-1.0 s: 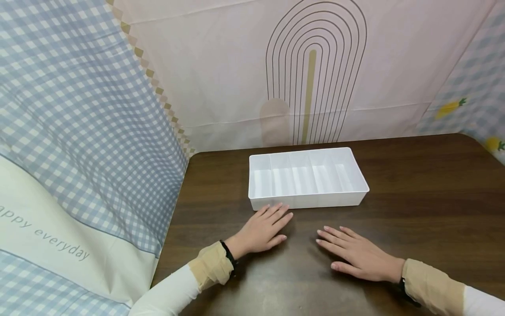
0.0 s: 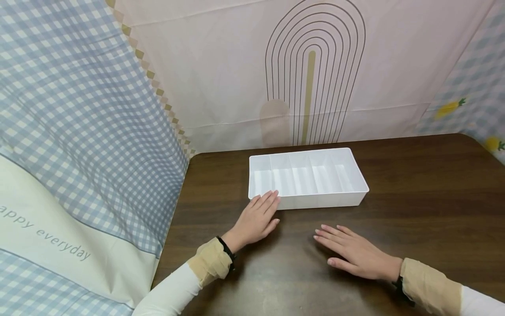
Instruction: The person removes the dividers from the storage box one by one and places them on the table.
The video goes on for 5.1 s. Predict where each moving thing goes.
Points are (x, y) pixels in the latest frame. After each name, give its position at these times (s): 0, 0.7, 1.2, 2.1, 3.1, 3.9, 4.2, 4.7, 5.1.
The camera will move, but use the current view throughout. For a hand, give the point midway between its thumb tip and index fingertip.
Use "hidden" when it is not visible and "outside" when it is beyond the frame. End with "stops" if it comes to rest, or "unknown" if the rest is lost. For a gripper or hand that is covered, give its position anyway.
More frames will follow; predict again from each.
left hand: (281, 208) (271, 200) (267, 193) (263, 187) (259, 180) (257, 177) (255, 177) stops

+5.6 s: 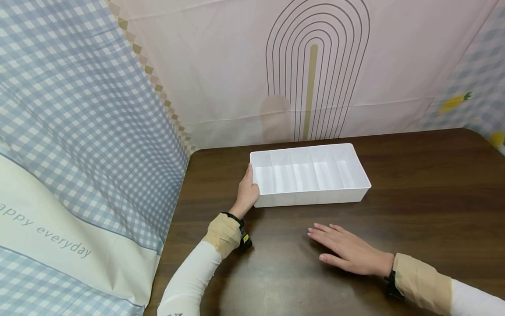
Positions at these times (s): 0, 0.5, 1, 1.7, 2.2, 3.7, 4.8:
right hand: (316, 245) (313, 243) (312, 232) (310, 221) (311, 219) (307, 210) (299, 201)

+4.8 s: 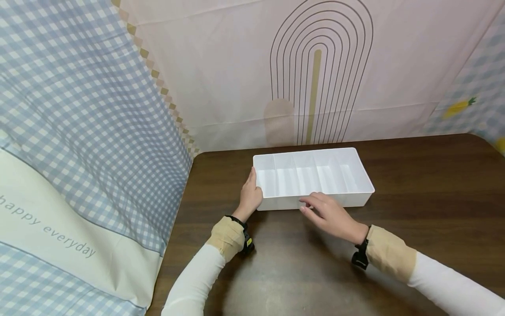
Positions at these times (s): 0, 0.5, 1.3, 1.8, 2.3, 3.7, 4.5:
right hand: (301, 205) (299, 199) (294, 195) (291, 194) (289, 192) (282, 189) (281, 189)

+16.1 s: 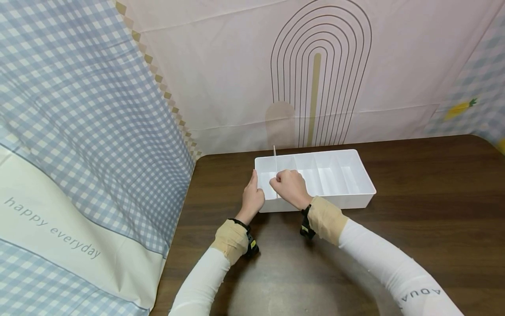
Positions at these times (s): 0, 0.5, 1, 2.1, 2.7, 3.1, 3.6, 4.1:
right hand: (282, 183) (282, 182) (282, 181) (283, 180) (285, 180) (287, 180) (290, 182) (292, 186)

